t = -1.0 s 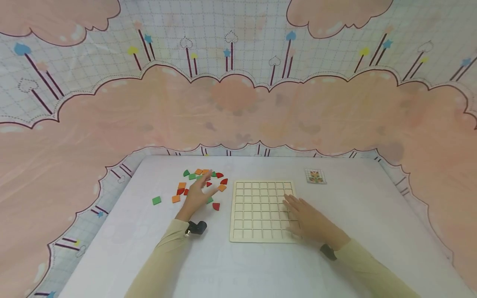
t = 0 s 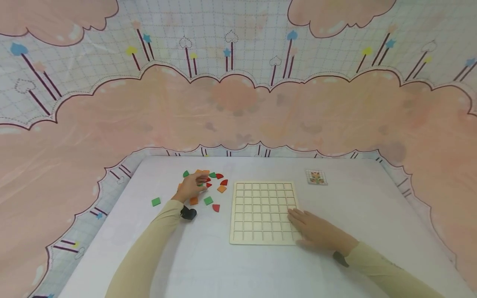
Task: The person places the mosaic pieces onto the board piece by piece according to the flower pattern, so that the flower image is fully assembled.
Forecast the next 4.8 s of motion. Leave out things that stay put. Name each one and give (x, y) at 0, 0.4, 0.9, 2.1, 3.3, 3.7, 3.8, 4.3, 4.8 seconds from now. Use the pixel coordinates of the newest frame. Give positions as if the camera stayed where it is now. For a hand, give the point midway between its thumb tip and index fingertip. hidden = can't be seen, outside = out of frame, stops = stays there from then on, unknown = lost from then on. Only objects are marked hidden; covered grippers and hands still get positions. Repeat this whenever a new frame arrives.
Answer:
red triangle tile: (209, 185) (209, 185) (208, 185) (209, 186) (208, 185) (208, 185) (208, 184) (220, 182) (243, 183)
left hand: (203, 181) (204, 183) (204, 185) (205, 187) (204, 186) (204, 186) (205, 186) (218, 183) (240, 185)

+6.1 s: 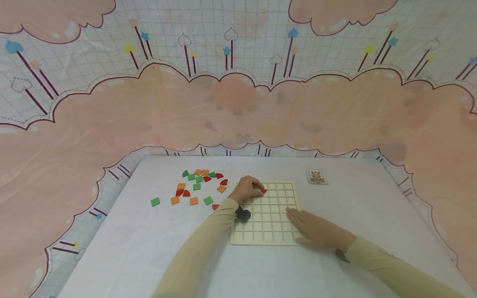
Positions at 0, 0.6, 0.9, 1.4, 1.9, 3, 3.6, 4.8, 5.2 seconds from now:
left hand: (259, 192) (258, 191) (258, 190) (252, 189) (228, 179) (206, 176) (204, 181) (206, 185) (206, 185)

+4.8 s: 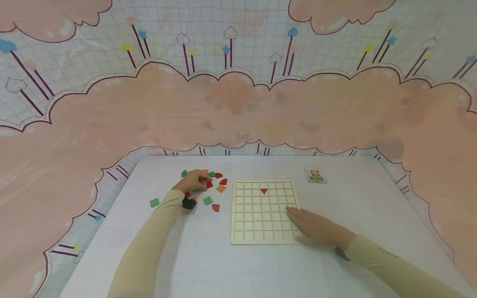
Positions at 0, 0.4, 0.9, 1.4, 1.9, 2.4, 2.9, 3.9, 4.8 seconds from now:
red quarter-circle tile: (209, 184) (209, 184) (214, 182) (240, 182) (260, 184) (270, 188) (273, 191) stops
left hand: (205, 184) (205, 185) (211, 183) (237, 183) (257, 185) (265, 189) (270, 191) (267, 192) (263, 187)

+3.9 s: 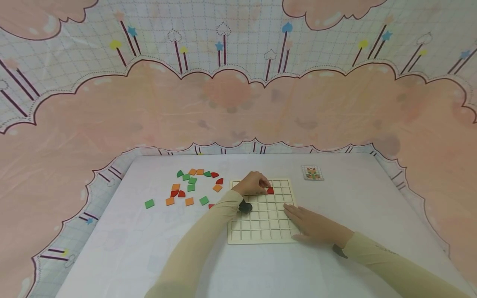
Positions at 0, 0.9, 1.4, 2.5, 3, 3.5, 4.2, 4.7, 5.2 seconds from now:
left hand: (264, 191) (259, 186) (227, 172) (210, 176) (210, 176) (208, 180) (206, 182) (206, 182) (211, 181)

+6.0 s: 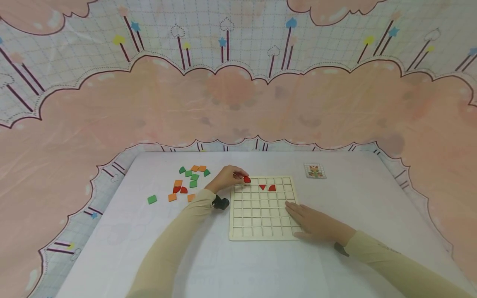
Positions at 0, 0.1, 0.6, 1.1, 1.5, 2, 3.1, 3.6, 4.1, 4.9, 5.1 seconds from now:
red quarter-circle tile: (247, 180) (250, 180) (254, 187) stops
orange square tile: (219, 185) (219, 185) (219, 185) (219, 185) (219, 185) hidden (220, 185) (216, 185) (215, 185) (223, 184) (230, 186)
left hand: (242, 180) (245, 181) (248, 186) (249, 188) (249, 189) (246, 187) (216, 184) (214, 185) (211, 186) (219, 186) (226, 187)

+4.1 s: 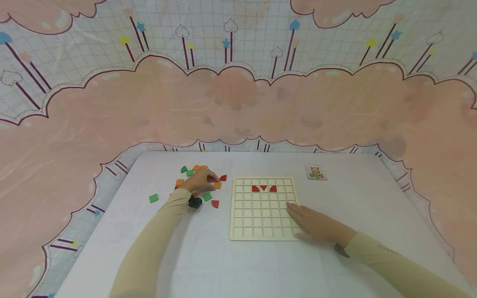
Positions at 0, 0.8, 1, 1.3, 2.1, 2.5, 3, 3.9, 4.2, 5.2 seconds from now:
orange square tile: (217, 185) (225, 184) (231, 186) (246, 190) (255, 195) stops
left hand: (213, 186) (221, 186) (228, 187) (242, 191) (248, 196) (248, 196) (248, 196) (209, 180) (197, 183) (192, 195)

